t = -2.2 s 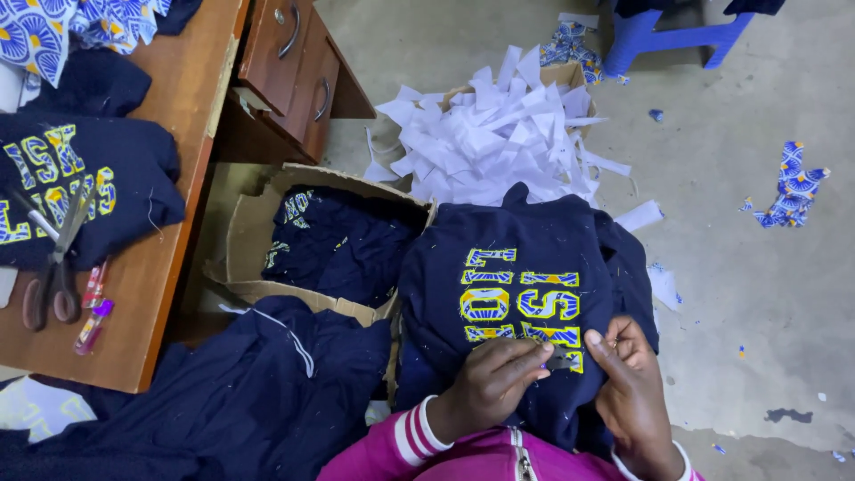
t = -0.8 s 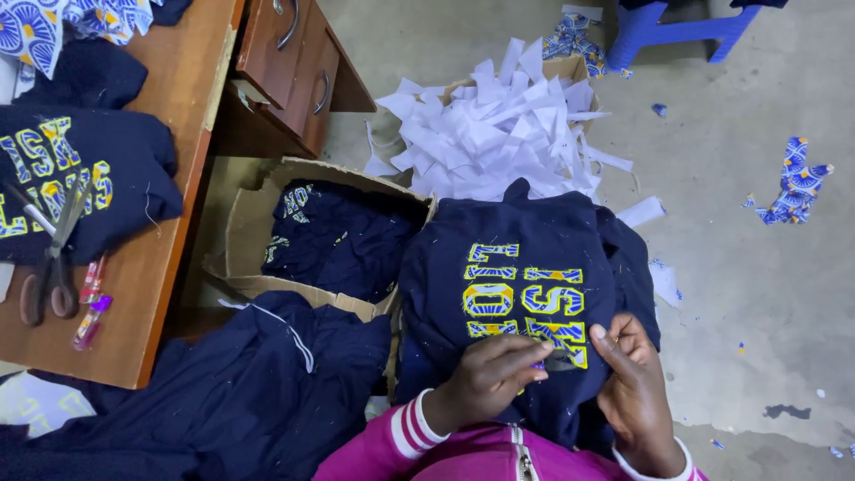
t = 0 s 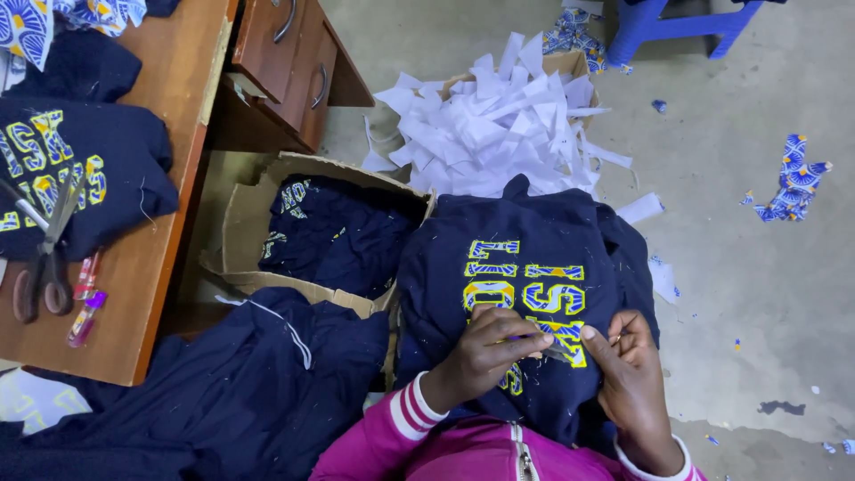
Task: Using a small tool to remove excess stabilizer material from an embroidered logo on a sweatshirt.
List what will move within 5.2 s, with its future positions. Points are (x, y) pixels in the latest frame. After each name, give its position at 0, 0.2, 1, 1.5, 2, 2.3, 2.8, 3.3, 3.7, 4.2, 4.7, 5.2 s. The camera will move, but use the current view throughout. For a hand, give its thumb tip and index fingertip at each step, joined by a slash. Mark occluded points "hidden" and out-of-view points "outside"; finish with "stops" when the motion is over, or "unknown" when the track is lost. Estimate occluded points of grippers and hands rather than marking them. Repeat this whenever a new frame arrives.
small thread snips with purple handle: (548, 347) (550, 347) (535, 330) (517, 333) (543, 343) (538, 347) (536, 346) (532, 348) (530, 341) (521, 337) stops
left hand: (538, 355)/(551, 341) (536, 354)/(549, 343) (519, 332)/(522, 321) (509, 344)/(521, 306) (539, 359)/(537, 325) (533, 364)/(532, 335) (533, 363)/(528, 335) (527, 365)/(520, 335) (524, 357)/(519, 330) (508, 343)/(521, 325) (509, 335)/(521, 321) (510, 335)/(520, 322)
right hand: (591, 333)/(607, 335) (591, 333)/(606, 335) (594, 318)/(568, 315) (582, 366)/(576, 330) (577, 353)/(571, 335) (577, 353)/(573, 338) (568, 362)/(566, 348) (572, 357)/(568, 340) (578, 356)/(565, 336) (566, 366)/(554, 348) stops

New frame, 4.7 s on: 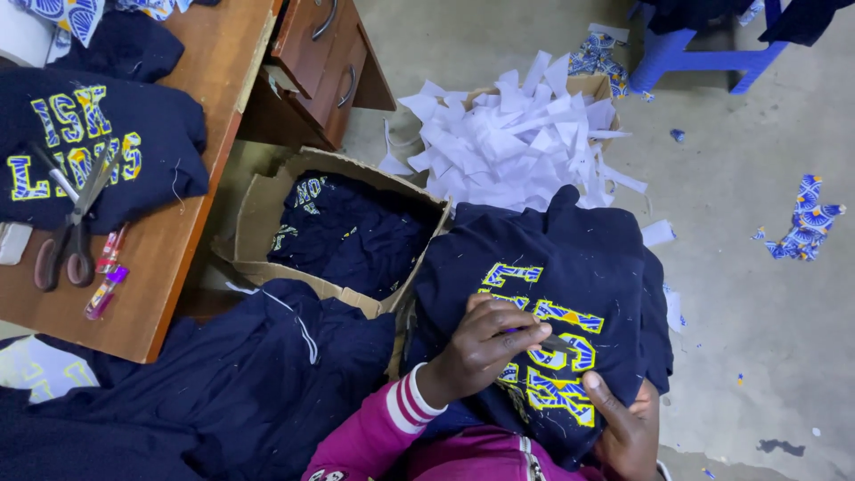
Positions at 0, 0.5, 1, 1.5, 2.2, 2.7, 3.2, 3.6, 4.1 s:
small thread snips with purple handle: (553, 342) (553, 344) (554, 345) (572, 342) (587, 347) (584, 348) (588, 384) (552, 331) (562, 346)
left hand: (534, 344)/(548, 330) (534, 344)/(548, 331) (539, 344)/(550, 334) (558, 352)/(569, 329) (566, 349)/(581, 335) (560, 347)/(578, 335) (575, 389)/(588, 371) (539, 341)/(547, 322) (542, 347)/(556, 335)
right hand: (590, 378)/(575, 363) (589, 377)/(578, 361) (589, 383)/(577, 357) (624, 356)/(614, 333) (627, 361)/(609, 344) (622, 363)/(604, 345) (611, 333)/(610, 343) (620, 346)/(609, 311) (623, 336)/(594, 316)

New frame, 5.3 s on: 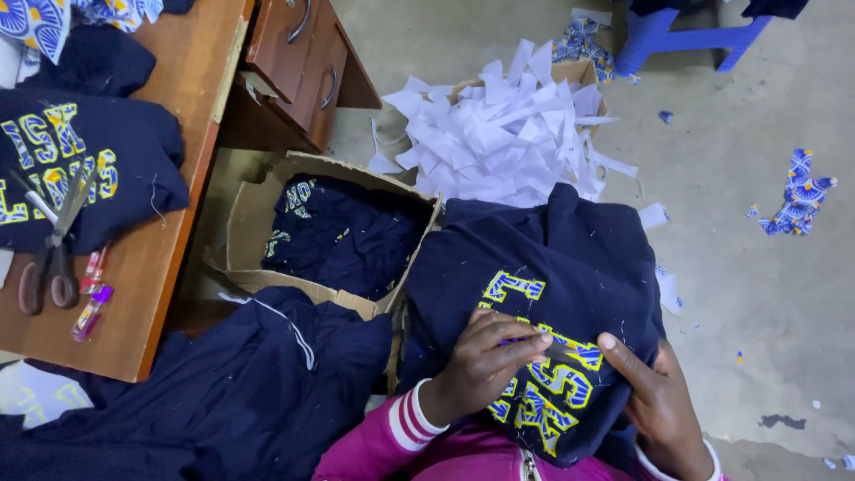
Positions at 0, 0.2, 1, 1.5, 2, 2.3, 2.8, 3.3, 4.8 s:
small thread snips with purple handle: (556, 350) (556, 353) (538, 335) (537, 338) (528, 332) (530, 341) (530, 351) (524, 349) (523, 347)
left hand: (538, 355)/(551, 340) (536, 356)/(548, 341) (523, 343)/(531, 325) (520, 341)/(530, 331) (523, 345)/(528, 325) (514, 351)/(523, 333) (511, 354)/(519, 342) (522, 371)/(510, 339) (521, 366)/(513, 343)
right hand: (606, 340)/(593, 314) (607, 338)/(590, 321) (612, 342)/(592, 310) (613, 344)/(591, 312) (587, 369)/(567, 351) (595, 393)/(582, 375) (592, 378)/(576, 336) (586, 396)/(580, 379) (581, 382)/(571, 353)

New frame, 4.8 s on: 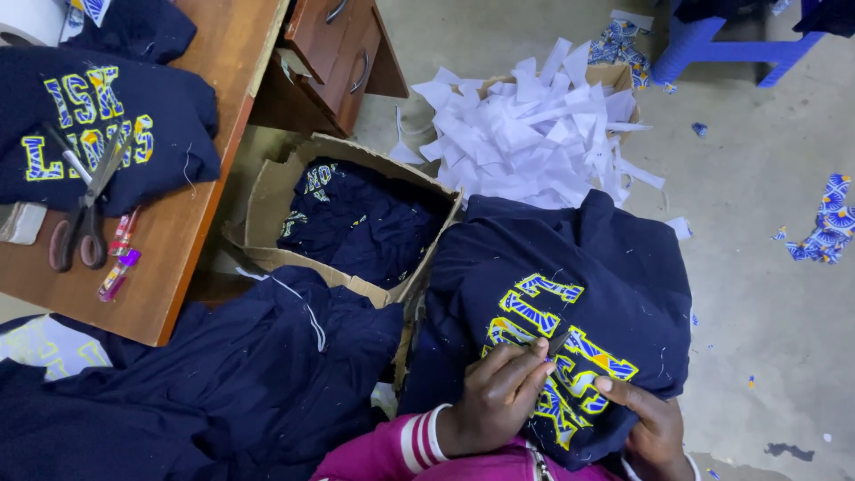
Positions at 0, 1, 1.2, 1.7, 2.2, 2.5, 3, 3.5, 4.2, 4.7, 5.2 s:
small thread snips with purple handle: (553, 347) (564, 342) (557, 339) (563, 345) (562, 345) (560, 330) (571, 335) (575, 343) (613, 358) (613, 361) (604, 355)
left hand: (549, 366)/(543, 342) (556, 360)/(556, 336) (550, 357)/(548, 328) (548, 357)/(558, 333) (544, 351)/(556, 335) (549, 344)/(553, 322) (556, 343)/(565, 325) (555, 344)/(567, 333) (592, 368)/(605, 344) (592, 364)/(605, 351) (586, 361)/(600, 346)
right hand: (605, 387)/(595, 357) (600, 385)/(606, 336) (614, 379)/(609, 335) (620, 363)/(614, 324) (618, 367)/(616, 324) (612, 367)/(611, 333) (624, 360)/(618, 324) (631, 355)/(620, 320) (663, 357)/(635, 349) (654, 356)/(628, 357) (656, 358)/(629, 365)

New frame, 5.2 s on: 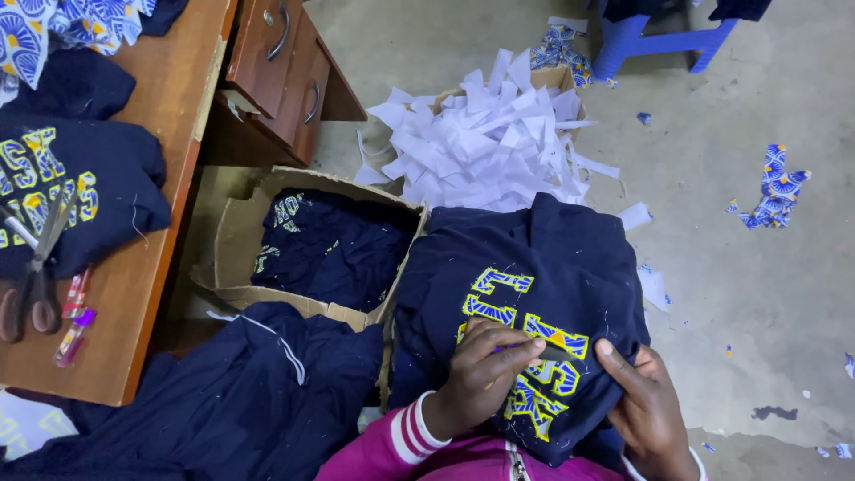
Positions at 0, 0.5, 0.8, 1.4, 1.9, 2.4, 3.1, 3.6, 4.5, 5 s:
navy sweatshirt with ISK LIONS lettering: (521, 318) (521, 317) (521, 316) (525, 316) (552, 310) (537, 312) (541, 301) (548, 303) stops
small thread snips with purple handle: (550, 351) (556, 357) (554, 352) (563, 362) (486, 323) (485, 301) (532, 281) (529, 348) (538, 345) (533, 339)
left hand: (537, 359)/(544, 343) (535, 367)/(552, 349) (539, 363)/(545, 346) (545, 367)/(557, 353) (491, 338)/(491, 313) (483, 318)/(487, 296) (522, 302)/(524, 279) (518, 356)/(522, 337) (523, 352)/(530, 335) (517, 345)/(523, 328)
right hand: (604, 348)/(581, 358) (605, 348)/(587, 352) (604, 349)/(587, 347) (602, 350)/(589, 341) (715, 293)/(652, 277) (609, 356)/(594, 331) (579, 352)/(577, 312) (608, 339)/(588, 312) (611, 340)/(585, 315) (611, 344)/(589, 321)

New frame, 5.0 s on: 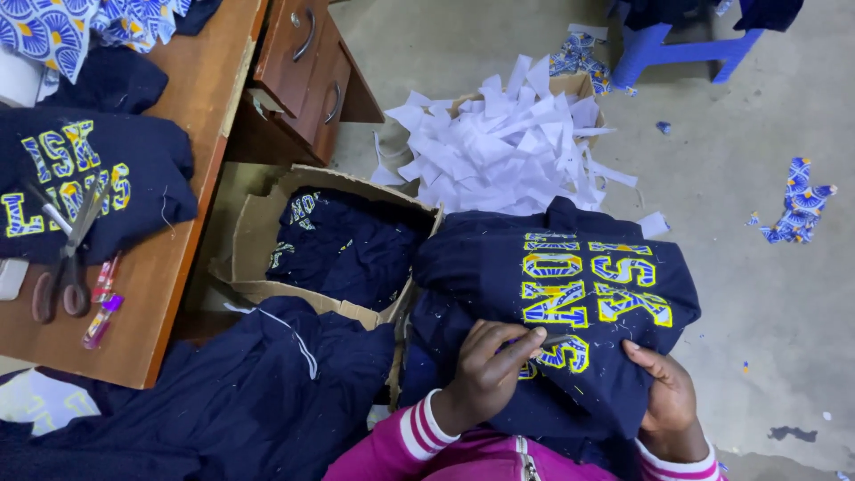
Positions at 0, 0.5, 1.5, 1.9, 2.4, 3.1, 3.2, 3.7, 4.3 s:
small thread snips with purple handle: (552, 341) (533, 338) (545, 333) (536, 339) (540, 340) (542, 343) (541, 344) (533, 343) (532, 342)
left hand: (535, 346)/(542, 330) (527, 348)/(530, 323) (531, 346)/(536, 317) (512, 335)/(534, 324) (520, 337)/(537, 328) (521, 340)/(537, 331) (522, 340)/(537, 331) (516, 344)/(525, 329) (513, 333)/(533, 328)
right hand: (628, 351)/(606, 328) (624, 344)/(581, 322) (620, 394)/(608, 377) (644, 359)/(611, 326) (641, 350)/(615, 322) (641, 347)/(620, 325) (641, 347)/(619, 326) (639, 354)/(610, 323) (637, 370)/(608, 328)

